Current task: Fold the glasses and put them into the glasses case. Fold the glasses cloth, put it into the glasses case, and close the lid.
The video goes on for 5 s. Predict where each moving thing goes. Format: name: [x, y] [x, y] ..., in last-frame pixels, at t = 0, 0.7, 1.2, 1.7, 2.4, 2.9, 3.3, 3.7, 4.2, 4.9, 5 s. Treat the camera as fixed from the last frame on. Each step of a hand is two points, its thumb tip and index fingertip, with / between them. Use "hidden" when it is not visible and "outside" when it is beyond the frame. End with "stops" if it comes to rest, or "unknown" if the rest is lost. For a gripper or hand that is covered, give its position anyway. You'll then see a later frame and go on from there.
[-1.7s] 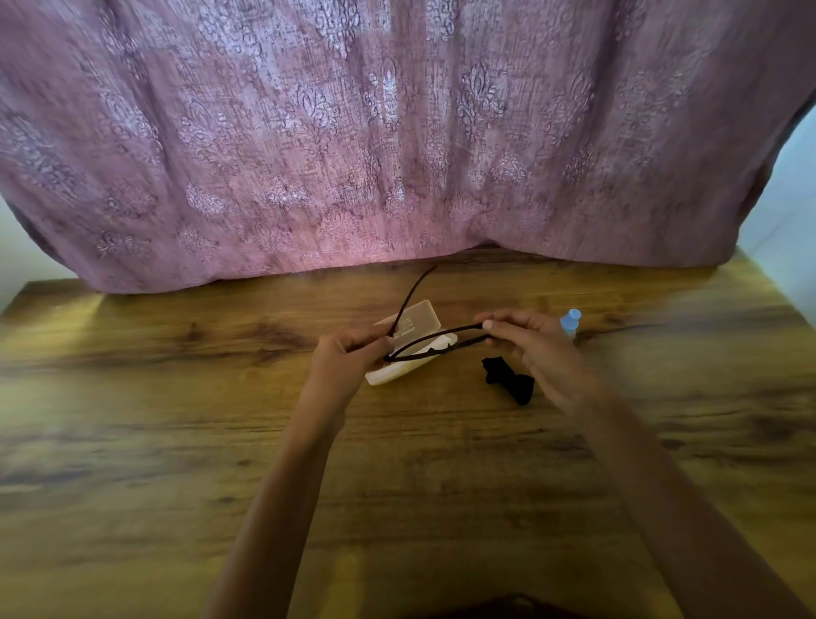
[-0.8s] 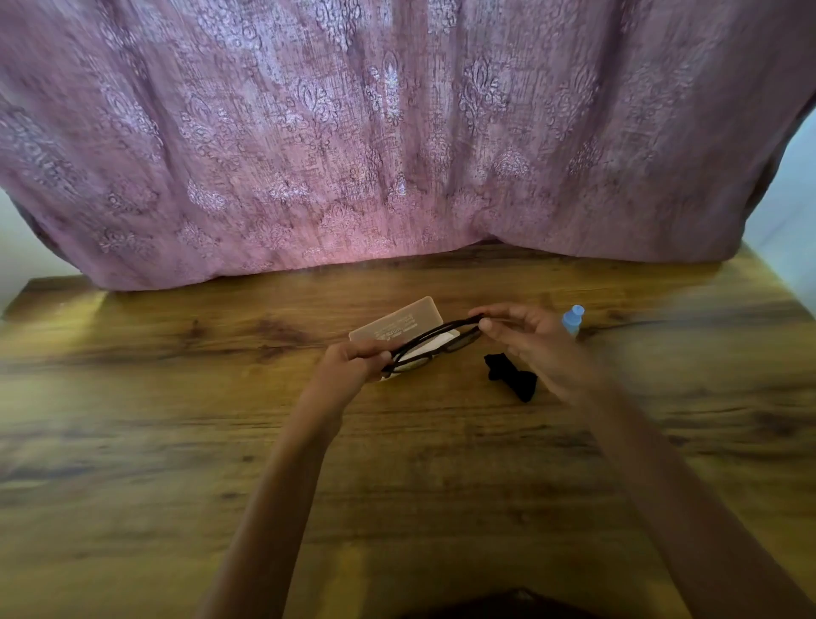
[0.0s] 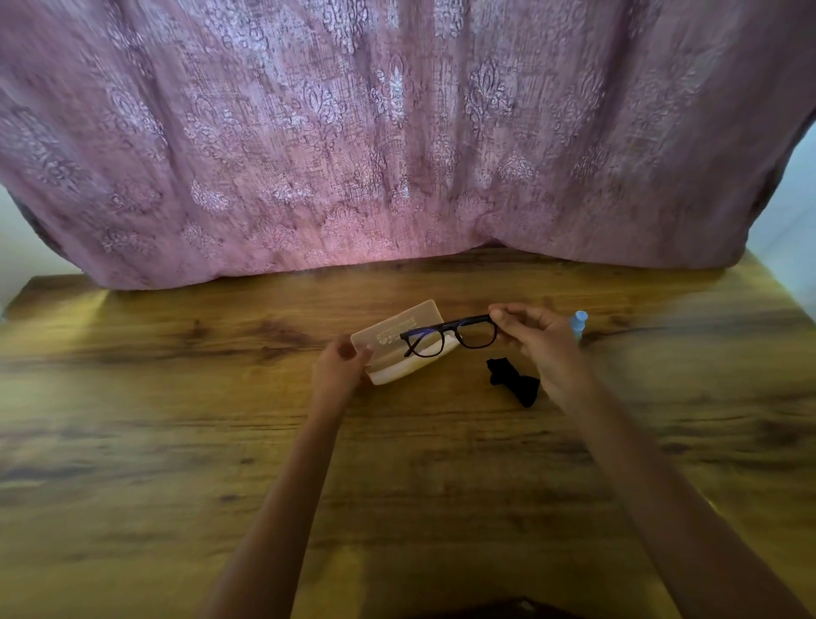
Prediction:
black-framed glasses: [450, 334] [433, 356] [422, 362] [423, 365] [423, 358] [423, 358] [423, 358] [423, 358] [423, 358] hidden hidden
translucent glasses case: [404, 342] [424, 350] [422, 351] [424, 355] [422, 351] stops
black glasses cloth: [514, 382] [514, 382] [514, 382] [514, 382] [514, 382] [504, 367] [500, 348] [472, 352] [451, 336] stops
left hand: [370, 343]/[358, 339] [375, 333]/[372, 325] [375, 336]/[375, 335] [375, 340]/[374, 330] [378, 341]/[373, 325] [377, 339]/[374, 328] [371, 324]/[367, 316] [457, 347]/[463, 342] [434, 332]/[432, 338] [440, 328]/[438, 319] [443, 329]/[443, 323]
right hand: [494, 315]/[493, 306] [467, 329]/[470, 327] [455, 341]/[463, 339] [455, 352]/[462, 350] [481, 347]/[486, 338] [498, 358]/[499, 353] [490, 333]/[498, 324] [461, 330]/[463, 319] [474, 347]/[471, 337] [461, 328]/[454, 319] [469, 317]/[455, 315]

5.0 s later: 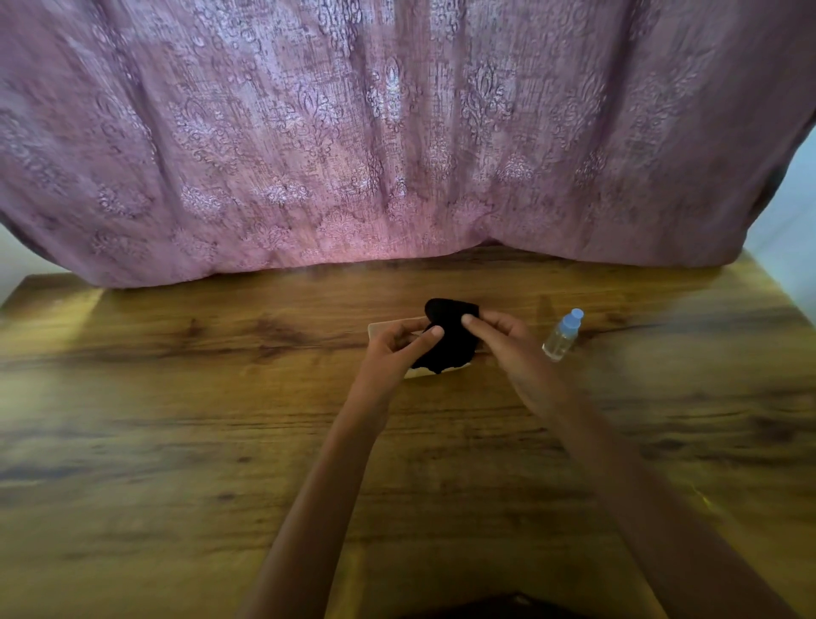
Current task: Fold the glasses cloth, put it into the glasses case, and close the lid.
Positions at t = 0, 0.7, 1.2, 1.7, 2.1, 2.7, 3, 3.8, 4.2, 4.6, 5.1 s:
black glasses cloth: [447, 336] [443, 343] [442, 351] [442, 353] [434, 349] [443, 347] [433, 340] [438, 358] [431, 355] [434, 355] [456, 344]
left hand: [440, 328]/[440, 321] [438, 341]/[435, 326] [419, 338]/[428, 324] [422, 323]/[434, 330] [422, 340]/[425, 324] [443, 341]/[451, 336] [433, 334]/[436, 321] [428, 334]/[439, 341] [422, 348]/[426, 331] [428, 347]/[430, 349] [384, 340]/[372, 327]
right hand: [466, 316]/[452, 314] [459, 346]/[450, 319] [467, 342]/[457, 339] [463, 342]/[455, 343] [454, 334]/[449, 325] [451, 321]/[442, 308] [447, 343]/[436, 329] [453, 349]/[439, 353] [438, 350]/[439, 335] [442, 348]/[445, 335] [462, 335]/[464, 325]

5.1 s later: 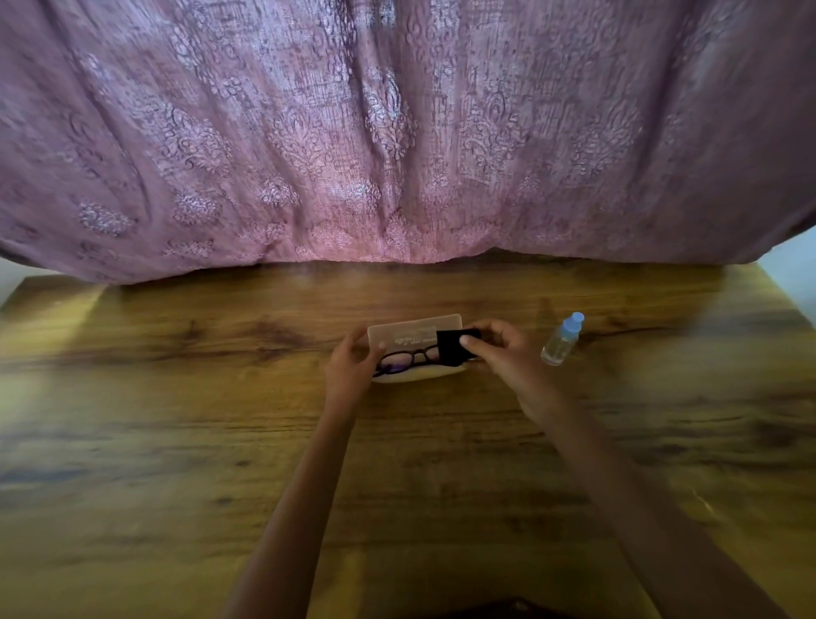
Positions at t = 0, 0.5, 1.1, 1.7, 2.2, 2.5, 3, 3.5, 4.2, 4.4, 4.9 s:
translucent glasses case: [418, 348] [427, 359] [427, 360] [427, 361] [427, 362] [428, 362] [428, 363] [431, 364] stops
black glasses cloth: [456, 347] [444, 364] [442, 368] [442, 373] [442, 376] [444, 375] [444, 374] [447, 372] hidden hidden hidden
left hand: [383, 343]/[371, 329] [382, 354]/[378, 341] [381, 362]/[375, 341] [381, 361]/[377, 339] [382, 359]/[377, 339] [381, 360]/[376, 336] [379, 362]/[376, 336] [406, 377]/[386, 337] [400, 388]/[405, 354] stops
right hand: [463, 339]/[464, 328] [451, 355]/[453, 343] [443, 364]/[442, 343] [435, 374]/[433, 350] [436, 380]/[427, 357] [439, 380]/[430, 356] [433, 375]/[429, 348] [443, 400]/[448, 323] [458, 386]/[450, 347] [457, 386]/[449, 349] [445, 390]/[447, 360]

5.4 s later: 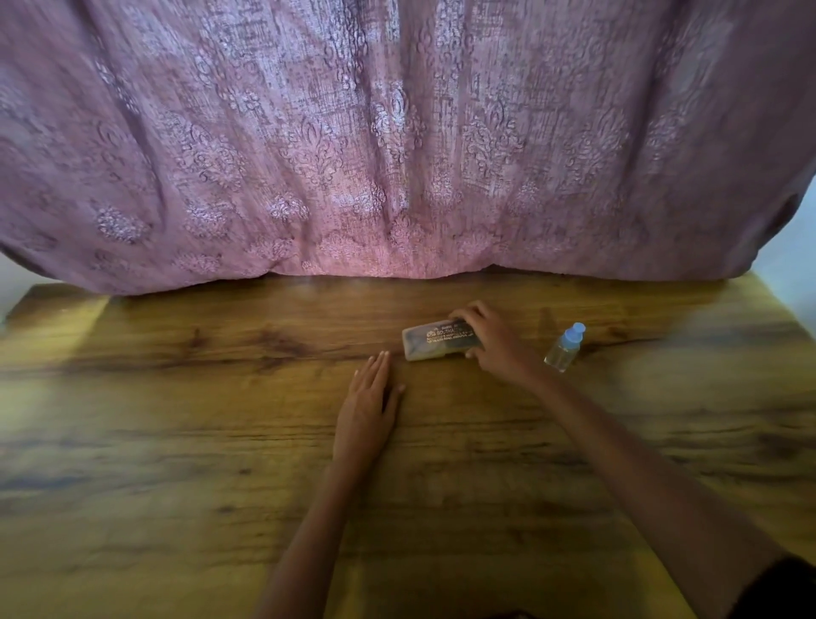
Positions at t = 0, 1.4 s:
small spray bottle with blue cap: [565, 348] [546, 335]
right hand: [469, 356]/[451, 317] [531, 345]/[549, 329]

